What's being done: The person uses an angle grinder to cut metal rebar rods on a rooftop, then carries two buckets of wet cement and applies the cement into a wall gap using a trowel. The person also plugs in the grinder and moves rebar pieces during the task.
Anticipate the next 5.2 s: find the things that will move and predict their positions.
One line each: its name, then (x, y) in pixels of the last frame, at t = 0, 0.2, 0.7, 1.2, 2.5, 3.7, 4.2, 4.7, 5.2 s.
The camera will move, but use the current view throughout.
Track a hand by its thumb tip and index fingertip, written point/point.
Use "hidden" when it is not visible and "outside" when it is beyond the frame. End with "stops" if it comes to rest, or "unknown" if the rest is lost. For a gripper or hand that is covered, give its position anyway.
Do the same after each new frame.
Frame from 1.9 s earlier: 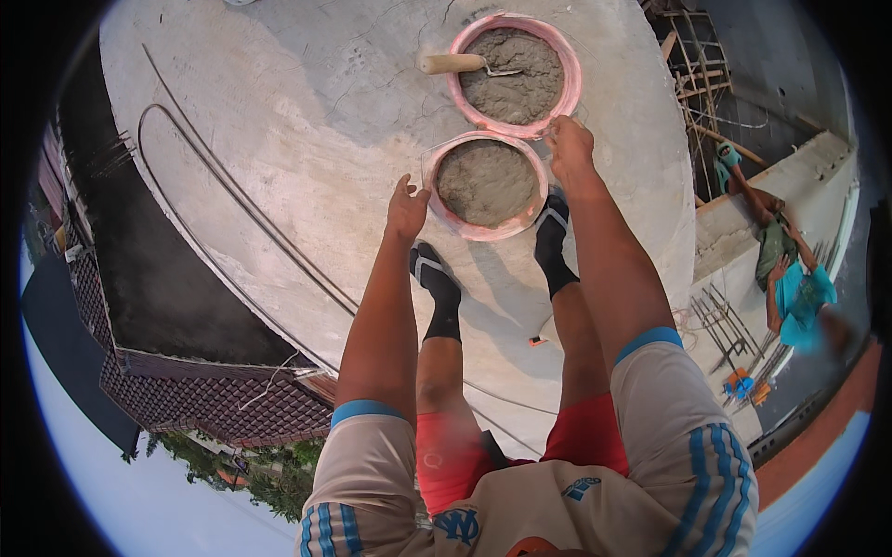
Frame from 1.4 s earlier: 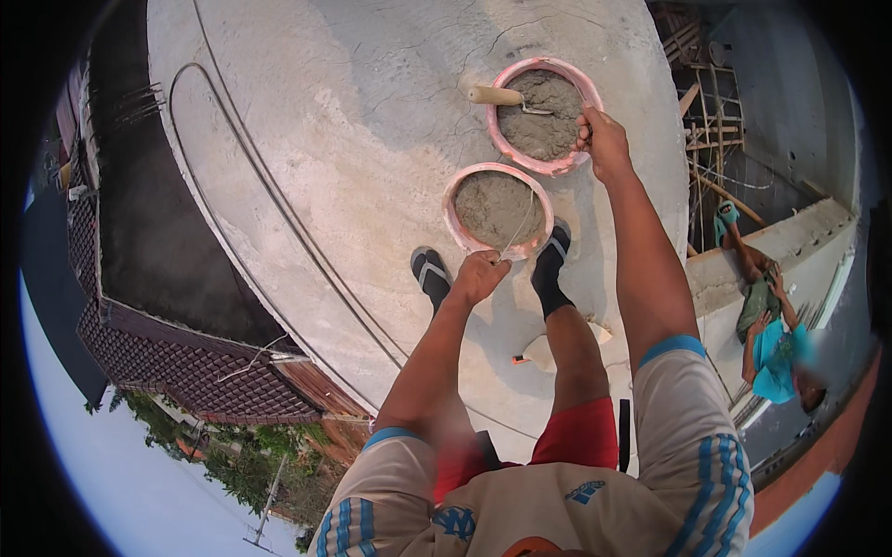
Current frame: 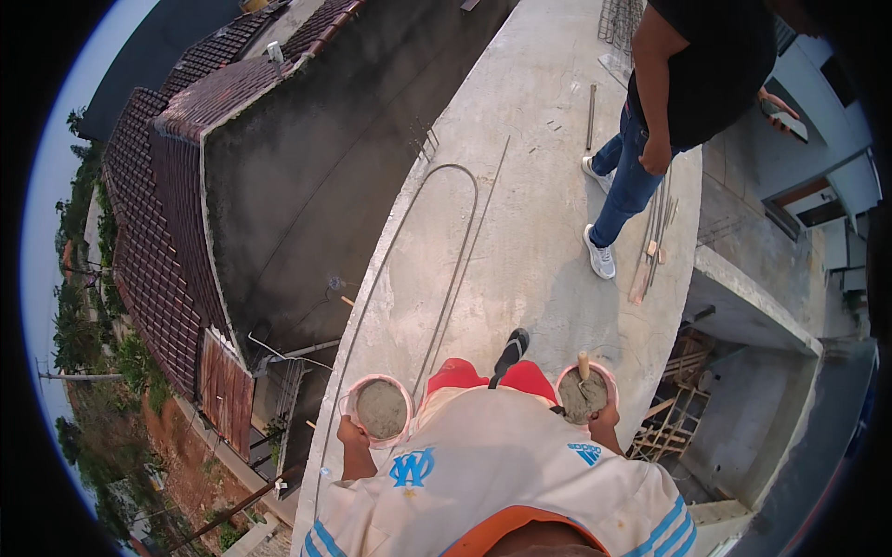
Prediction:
pink bucket of wet cement: (585, 393) (571, 308) (543, 129) (602, 84) (632, 8) outside outside outside outside
pink bucket of wet cement: (379, 409) (388, 381) (392, 267) (421, 159) outside outside outside outside outside
trowel with wooden handle: (584, 376) (562, 297) (534, 134) (593, 98) (637, 23) outside outside outside outside
left hand: (346, 416)/(349, 421) (352, 390)/(354, 398) (361, 273)/(364, 280) (391, 154)/(394, 158) outside outside outside outside outside
right hand: (608, 395)/(603, 401) (587, 313)/(584, 321) (571, 129)/(569, 137) (614, 96)/(612, 102) (652, 33)/(650, 33) outside outside outside outside

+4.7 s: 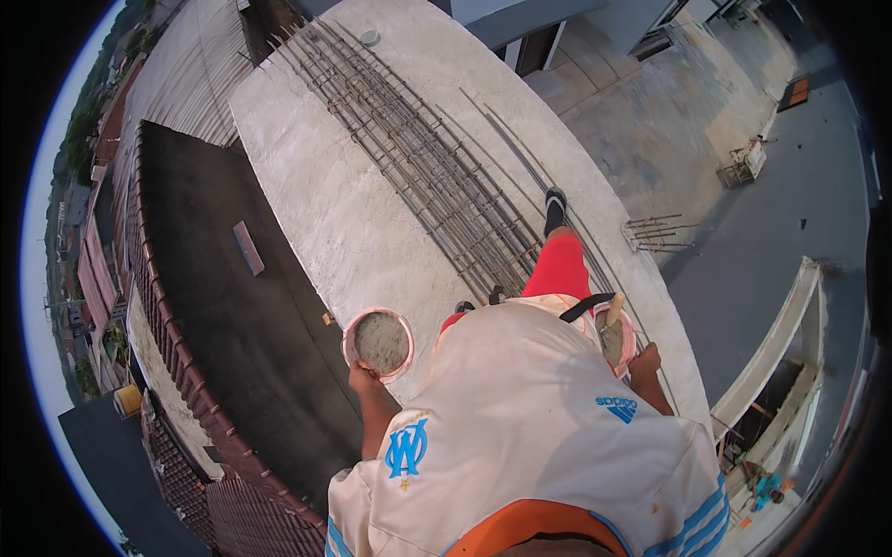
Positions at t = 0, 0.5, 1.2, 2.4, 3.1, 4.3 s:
pink bucket of wet cement: (615, 341) (636, 248) (636, 111) outside (433, 4) (422, 17)
pink bucket of wet cement: (379, 343) (416, 308) (450, 164) (382, 17) (397, 30) (403, 23)
trowel with wooden handle: (612, 319) (632, 230) (626, 96) outside (425, 2) (419, 12)
left hand: (355, 363)/(360, 370) (364, 336)/(372, 339) (421, 185)/(426, 188) (370, 29)/(373, 31) (377, 36)/(380, 40) (401, 12)/(400, 17)
right hand: (637, 351)/(643, 349) (660, 249)/(653, 251) (668, 101)/(663, 109) outside (438, 7)/(435, 10) (439, 15)/(441, 19)

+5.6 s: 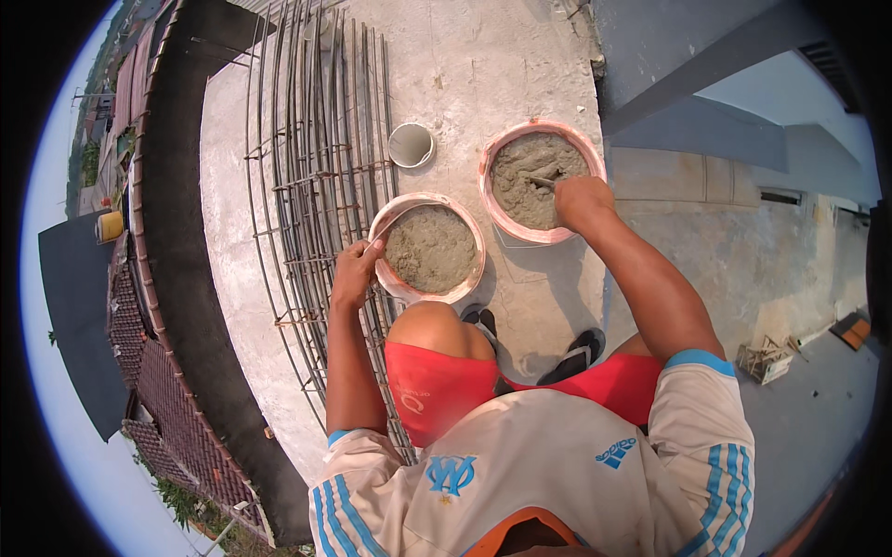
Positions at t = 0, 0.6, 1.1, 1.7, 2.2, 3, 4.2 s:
pink bucket of wet cement: (428, 248) (400, 120) (421, 46) stops
trowel with wooden handle: (549, 184) (540, 189) (543, 199) (563, 221) (517, 210) (544, 212) (521, 228)
left hand: (377, 240)/(379, 254) (342, 66)/(333, 85) (403, 27)/(400, 28) (480, 163)/(458, 136) (467, 167)/(439, 146) (467, 166)/(444, 147) (450, 159)/(434, 146)
right hand: (570, 204)/(571, 201) (541, 218)/(537, 219) (561, 238)/(559, 234) (567, 255)/(576, 230) (518, 230)/(510, 237) (554, 253)/(552, 249) (535, 270)/(528, 249)

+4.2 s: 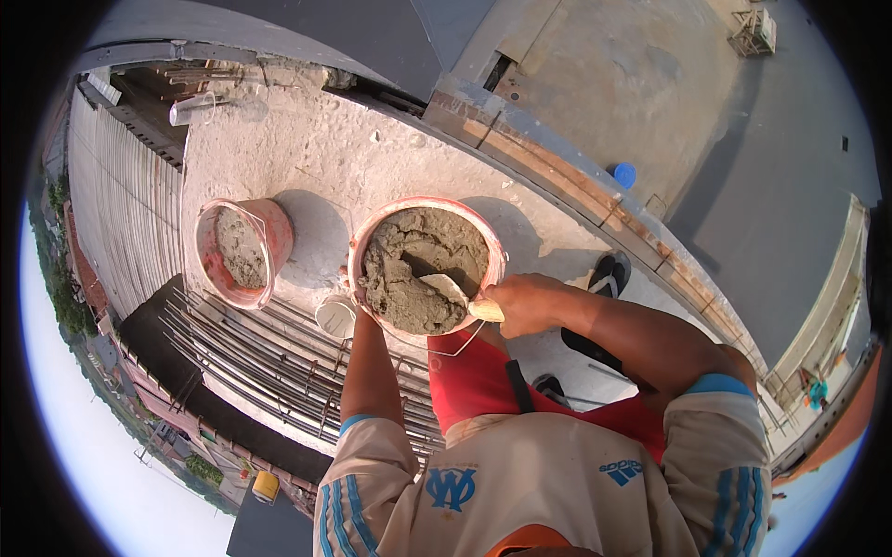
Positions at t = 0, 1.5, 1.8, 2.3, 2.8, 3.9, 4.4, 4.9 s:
pink bucket of wet cement: (426, 265) (426, 265) (426, 265) (426, 265) (426, 265) (442, 241) (422, 239) (416, 255)
trowel with wooden handle: (464, 301) (452, 113) (469, 114) (462, 124) (488, 103) (469, 284) (455, 306) (551, 190)
right hand: (509, 327)/(490, 304) (461, 135)/(465, 130) (474, 136)/(478, 128) (474, 145)/(473, 136) (498, 133)/(504, 128) (494, 320)/(493, 295) (507, 335)/(498, 316) (605, 233)/(595, 214)

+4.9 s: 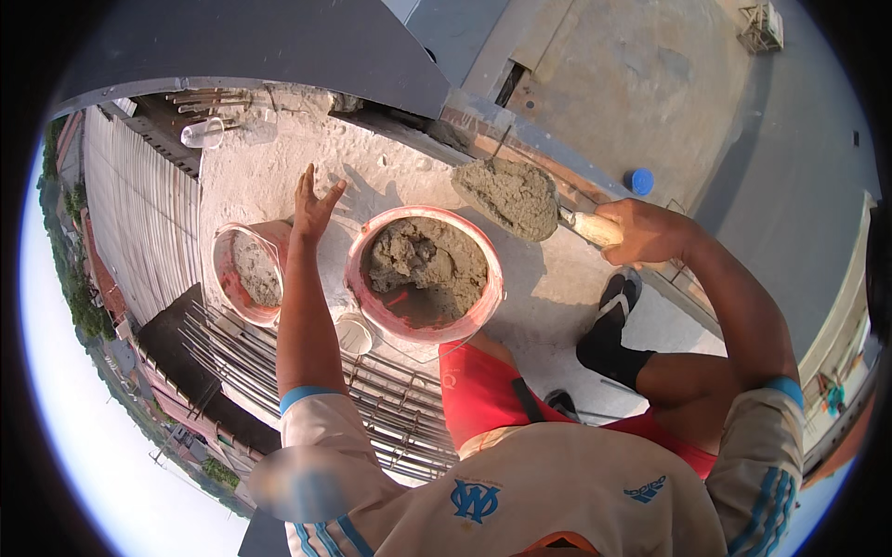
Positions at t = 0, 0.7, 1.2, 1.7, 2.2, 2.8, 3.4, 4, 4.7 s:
trowel with wooden handle: (557, 214) (493, 145) (508, 154) (502, 157) (509, 154) (517, 159) (480, 137) (511, 159) (494, 162)
right hand: (610, 259)/(602, 239) (505, 162)/(506, 158) (522, 167)/(523, 162) (520, 173)/(519, 166) (527, 174)/(528, 168) (528, 170)/(535, 171) (483, 146)/(495, 148) (522, 167)/(530, 173) (500, 156)/(511, 164)

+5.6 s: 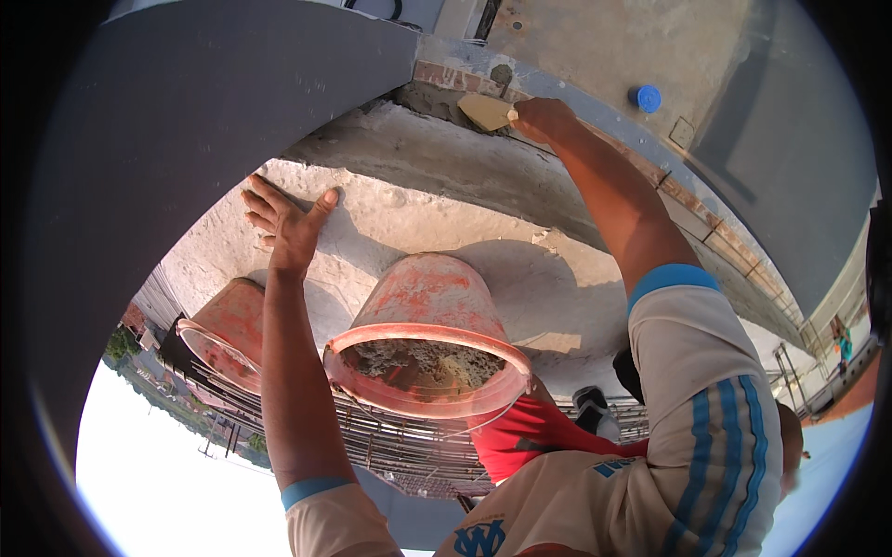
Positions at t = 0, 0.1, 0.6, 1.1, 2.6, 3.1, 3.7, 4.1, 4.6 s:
trowel with wooden handle: (499, 114) (516, 127) (593, 167) (465, 336) (486, 388) (525, 408) (601, 147) (565, 144) (571, 147)
left hand: (340, 192)/(251, 183) (341, 189)/(252, 177) (340, 186)/(261, 171) (339, 373)/(358, 323) (342, 345)/(352, 309) (330, 253)/(282, 228) (354, 256)/(281, 237) (361, 267)/(279, 243) (359, 266)/(278, 244)
right hand: (514, 125)/(522, 117) (536, 141)/(541, 129) (622, 187)/(642, 174) (535, 367)/(535, 351) (529, 426)/(516, 389) (582, 439)/(570, 409) (625, 185)/(624, 155) (592, 167)/(590, 159) (595, 175)/(594, 165)

